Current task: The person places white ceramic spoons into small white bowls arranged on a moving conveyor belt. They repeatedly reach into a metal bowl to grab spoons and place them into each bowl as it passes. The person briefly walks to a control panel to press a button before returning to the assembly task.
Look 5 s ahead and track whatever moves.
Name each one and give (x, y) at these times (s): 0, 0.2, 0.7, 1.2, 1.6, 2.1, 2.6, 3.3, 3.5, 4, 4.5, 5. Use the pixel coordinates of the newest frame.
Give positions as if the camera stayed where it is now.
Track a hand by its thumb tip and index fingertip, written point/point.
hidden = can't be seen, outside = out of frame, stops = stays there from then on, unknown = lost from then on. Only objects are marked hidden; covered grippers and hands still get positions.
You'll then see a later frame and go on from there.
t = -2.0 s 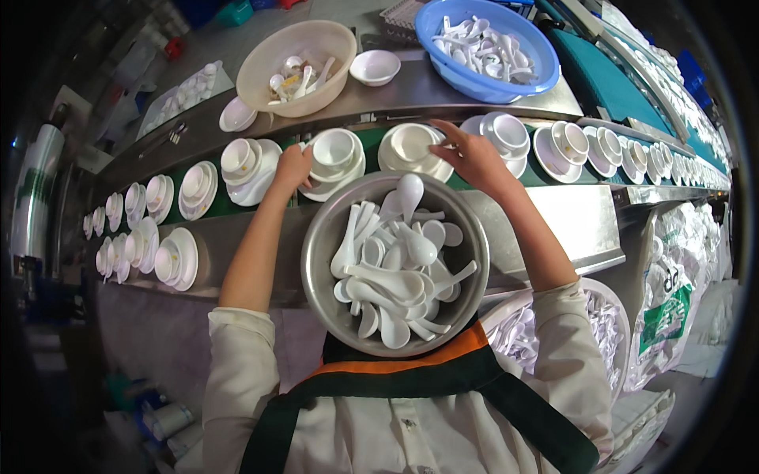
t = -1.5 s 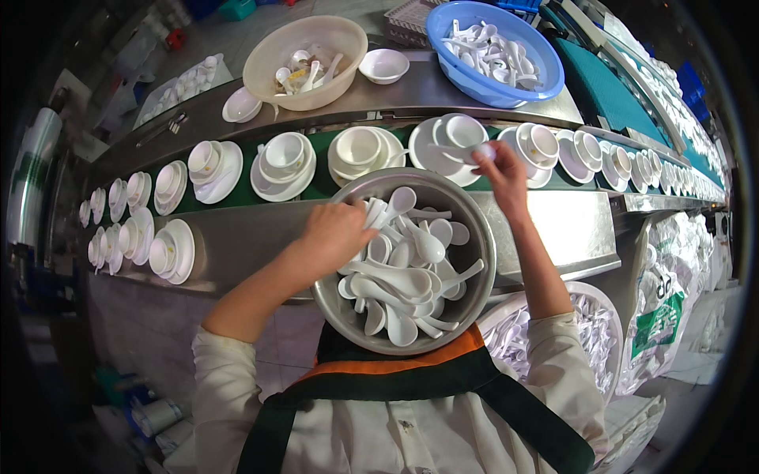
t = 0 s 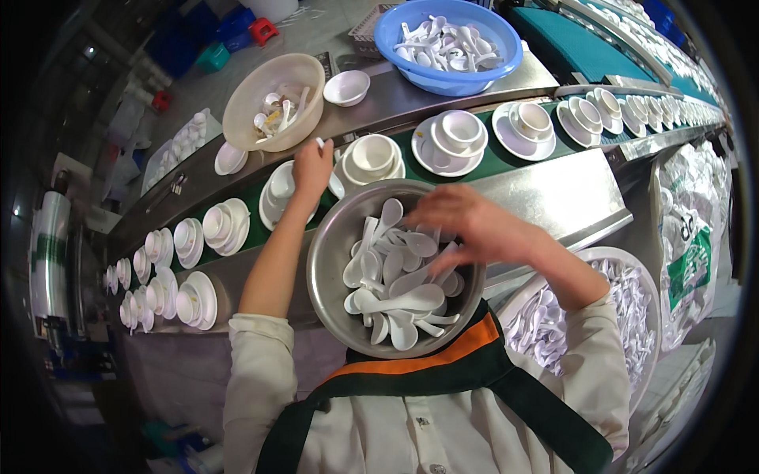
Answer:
white ceramic spoon: (331, 175) (348, 163) (393, 157) (386, 170) (348, 185) hidden hidden hidden hidden hidden hidden hidden
white ceramic spoon: hidden (422, 228) (475, 200) (490, 146) (454, 155) hidden hidden hidden hidden hidden hidden hidden
white ceramic spoon: hidden hidden hidden hidden (437, 238) (480, 147) (427, 165) hidden hidden hidden hidden hidden
white ceramic spoon: hidden hidden hidden hidden hidden hidden (422, 220) (450, 156) (444, 169) hidden hidden hidden
bunch of white ceramic spoons: hidden hidden hidden hidden hidden hidden (387, 228) (400, 206) (409, 179) (410, 169) (366, 156) (339, 155)
white ceramic spoon: hidden hidden hidden hidden hidden hidden hidden hidden hidden (448, 179) (478, 168) (453, 155)
left hand: (330, 142)/(324, 156) (345, 131)/(347, 144) (372, 121)/(387, 140) (396, 137)/(396, 153) (350, 141)/(363, 152) (306, 154)/(305, 154) (388, 246)/(381, 219) (404, 188)/(404, 182) (404, 148)/(408, 145) (399, 137)/(403, 144) (368, 134)/(369, 145) (332, 127)/(340, 133)
right hand: (436, 260)/(417, 222) (441, 260)/(428, 243) (468, 204)/(454, 193) (495, 174)/(491, 157) (450, 271)/(438, 256) (493, 150)/(498, 153) (444, 217)/(433, 201) (464, 164)/(473, 163) (445, 157)/(447, 155) (441, 159)/(432, 167) (480, 158)/(478, 153) (470, 149)/(469, 140)

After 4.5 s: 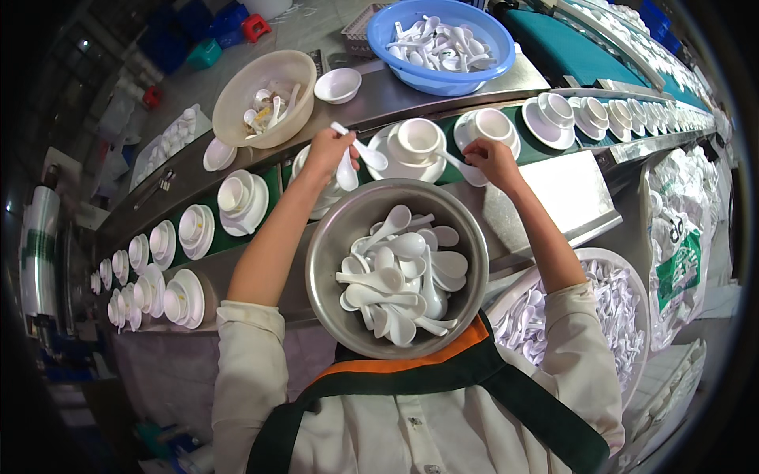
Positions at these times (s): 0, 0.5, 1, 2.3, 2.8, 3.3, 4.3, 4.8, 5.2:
bunch of white ceramic spoons: (353, 156) (326, 155) hidden hidden hidden hidden hidden hidden hidden
white ceramic spoon: (465, 169) (441, 156) hidden hidden hidden hidden hidden hidden hidden
white ceramic spoon: hidden hidden hidden (408, 185) (453, 160) hidden hidden hidden hidden
white ceramic spoon: hidden hidden hidden hidden (421, 225) (418, 192) (439, 153) (388, 165) (388, 165)
white ceramic spoon: hidden hidden hidden hidden hidden hidden (406, 233) (280, 192) (232, 220)
white ceramic spoon: hidden hidden hidden hidden hidden hidden hidden (422, 249) (456, 160)
left hand: (356, 134)/(356, 145) (320, 126)/(328, 133) (388, 174)/(380, 175) (408, 199)/(404, 203) (428, 228)/(427, 212) (420, 185)/(422, 180) (393, 229)/(402, 222) (263, 181)/(264, 182) (260, 185)/(257, 180)
right hand: (468, 159)/(465, 154) (458, 150)/(456, 141) (465, 152)/(466, 155) (435, 176)/(429, 161) (460, 162)/(460, 160) (438, 193)/(433, 174) (457, 166)/(466, 156) (442, 248)/(439, 241) (461, 161)/(461, 162)

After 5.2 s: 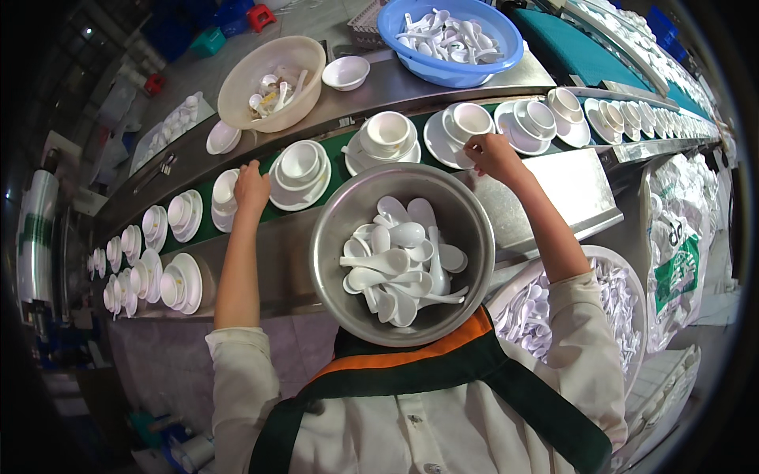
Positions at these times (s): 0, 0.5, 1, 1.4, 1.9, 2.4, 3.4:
pair of white ceramic spoons: hidden (413, 214) (444, 138) (462, 141) (433, 148) hidden hidden
pair of white ceramic spoons: hidden (386, 246) (385, 219) (341, 130) (311, 157) (394, 146) hidden
left hand: (263, 170)/(260, 164) (377, 279)/(384, 247) (383, 242)/(381, 234) (345, 142)/(344, 146) (319, 163)/(311, 163) (373, 161)/(377, 147) (421, 218)/(417, 214)
right hand: (468, 151)/(468, 152) (417, 241)/(413, 218) (477, 138)/(474, 134) (475, 154)/(480, 141) (467, 158)/(469, 150) (460, 144)/(454, 125) (456, 196)/(450, 175)

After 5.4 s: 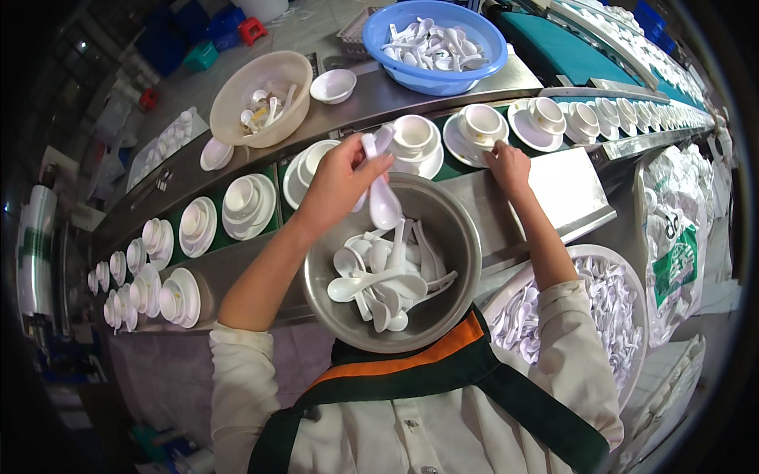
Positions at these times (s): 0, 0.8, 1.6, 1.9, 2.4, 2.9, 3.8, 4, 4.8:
bunch of white ceramic spoons: (379, 184) (399, 150) (424, 152) (437, 145) (483, 145) hidden hidden hidden hidden
white ceramic spoon: hidden hidden hidden hidden (401, 235) (438, 162) hidden hidden hidden
white ceramic spoon: hidden hidden hidden hidden hidden hidden (439, 197) (446, 178) (448, 159)
left hand: (386, 168)/(379, 166) (412, 119)/(417, 130) (418, 120)/(436, 137) (425, 126)/(440, 140) (413, 233)/(404, 230) (420, 149)/(414, 149) (426, 196)/(415, 201) (419, 179)/(400, 195) (422, 172)/(405, 187)
right hand: (490, 154)/(500, 155) (489, 152)/(487, 153) (484, 154)/(482, 157) (461, 153)/(455, 151) (495, 151)/(495, 145) (458, 176)/(458, 168) (459, 195)/(452, 182) (479, 169)/(475, 163) (470, 156)/(464, 157)

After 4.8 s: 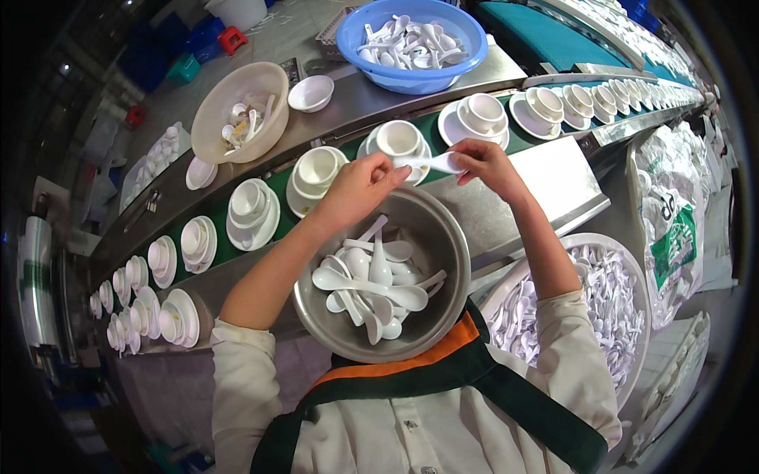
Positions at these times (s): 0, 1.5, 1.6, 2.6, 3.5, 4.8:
steel bowl of spoons: (381, 273) (381, 273) (381, 273) (393, 268) (478, 219) (482, 215)
left hand: (407, 179)/(391, 195) (399, 148)/(408, 153) (400, 147)/(408, 152) (328, 255)/(337, 243) (410, 229)/(398, 197) (465, 256)/(470, 248)
right hand: (457, 156)/(452, 158) (451, 165)/(441, 154) (445, 170)/(434, 157) (555, 127)/(556, 135) (502, 252)/(486, 219) (576, 112)/(577, 116)

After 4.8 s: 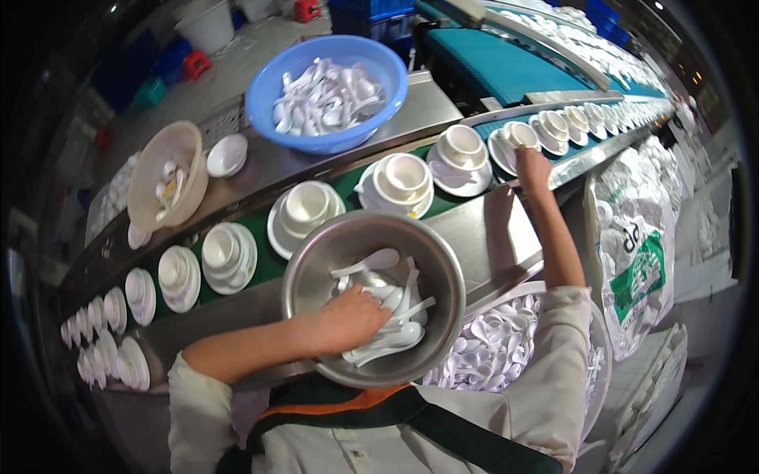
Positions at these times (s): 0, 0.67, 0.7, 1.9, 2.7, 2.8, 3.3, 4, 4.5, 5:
handful of white ceramic spoons: (382, 302) (352, 259) (330, 257) (215, 473) (154, 438) (141, 434) (110, 432) (94, 425) (81, 402) (68, 375)
left hand: (367, 331)/(373, 323) (370, 262)/(376, 272) (352, 254)/(360, 265) (204, 467)/(205, 465) (148, 432)/(150, 427) (139, 432)/(141, 428) (107, 429)/(109, 427) (93, 424)/(93, 423) (79, 398)/(80, 398) (67, 373)/(68, 372)
right hand: (519, 152)/(520, 155) (400, 196)/(397, 193) (391, 200)/(388, 194) (202, 453)/(200, 448) (149, 450)/(156, 454) (138, 442)/(144, 446) (110, 417)/(113, 416) (87, 412)/(88, 411) (53, 351)/(53, 347) (43, 320)/(43, 315)

